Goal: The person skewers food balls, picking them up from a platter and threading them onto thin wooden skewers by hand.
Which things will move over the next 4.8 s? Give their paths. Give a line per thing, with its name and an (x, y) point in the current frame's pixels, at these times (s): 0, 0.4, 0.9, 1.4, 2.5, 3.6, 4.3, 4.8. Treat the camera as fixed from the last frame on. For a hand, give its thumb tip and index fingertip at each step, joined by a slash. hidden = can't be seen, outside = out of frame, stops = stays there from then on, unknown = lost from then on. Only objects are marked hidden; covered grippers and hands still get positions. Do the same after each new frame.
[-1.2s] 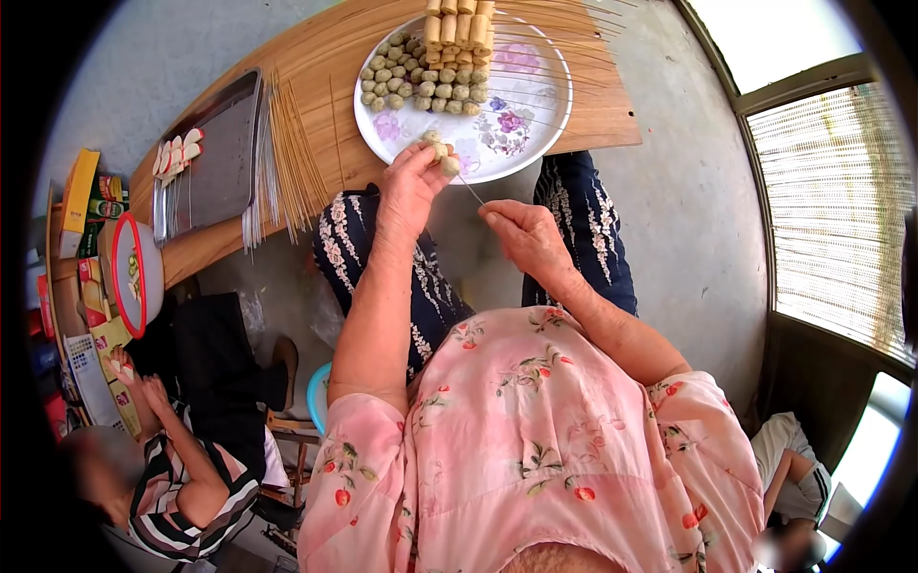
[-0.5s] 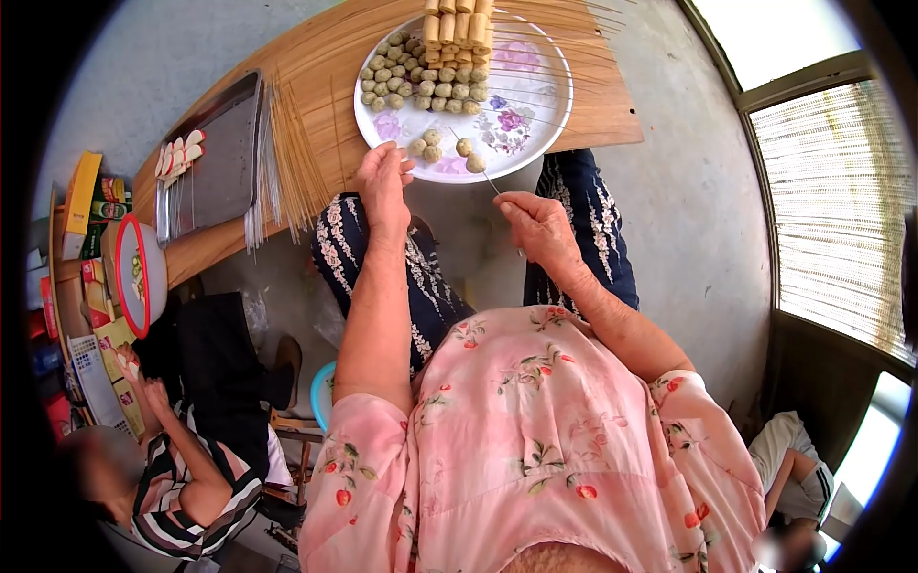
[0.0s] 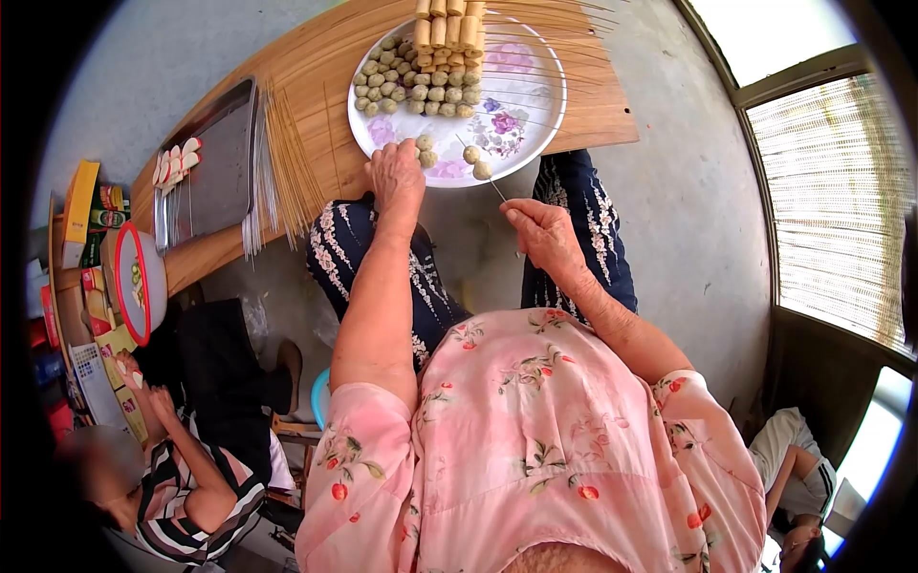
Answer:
thin skewer with food balls: (491, 180) (475, 187) (461, 199) (461, 202) (492, 183) (472, 205) (471, 201) (466, 196)
pale green food ball: (472, 155) (453, 160) (434, 174) (435, 175) (479, 160) (456, 186) (453, 182) (449, 178)
pale green food ball: (410, 149) (403, 146) (406, 151) (411, 152) (466, 148) (440, 173) (439, 169) (436, 164)
left hand: (410, 159)/(411, 143) (401, 148)/(400, 138) (393, 146)/(400, 142) (398, 147)/(404, 142) (406, 155)/(402, 147) (405, 145)/(410, 142) (418, 149)/(423, 143) (413, 144)/(424, 139)
right hand: (511, 213)/(505, 214) (499, 222)/(494, 220) (486, 229)/(480, 226) (487, 232)/(481, 229) (504, 207)/(497, 205) (494, 231)/(488, 227) (489, 226)/(485, 223) (486, 222)/(482, 216)

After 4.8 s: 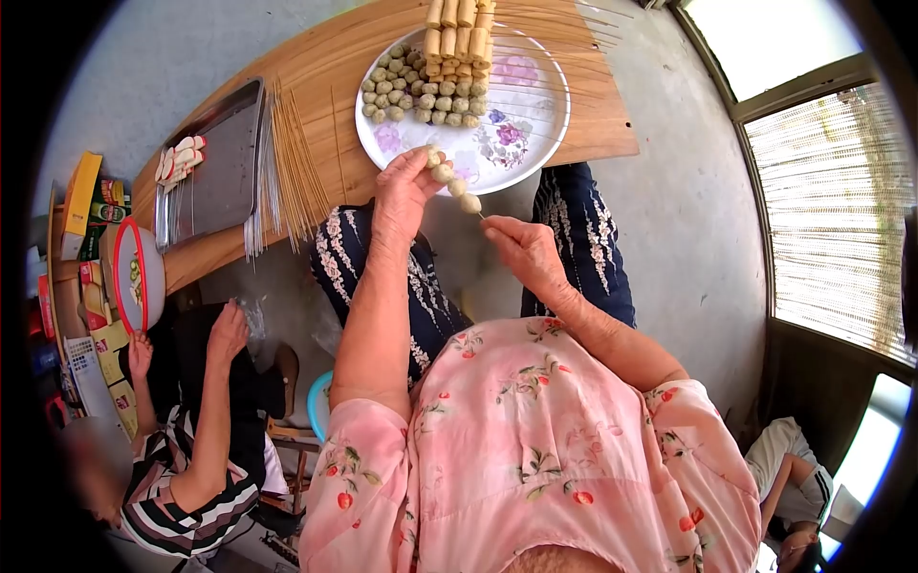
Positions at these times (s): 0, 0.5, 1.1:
thin skewer with food balls: (472, 206) (469, 206) (474, 184)
left hand: (421, 152)/(432, 148) (419, 153)/(430, 149) (402, 153)/(410, 149)
right hand: (491, 232)/(487, 226) (485, 228)/(484, 221) (498, 200)/(496, 194)

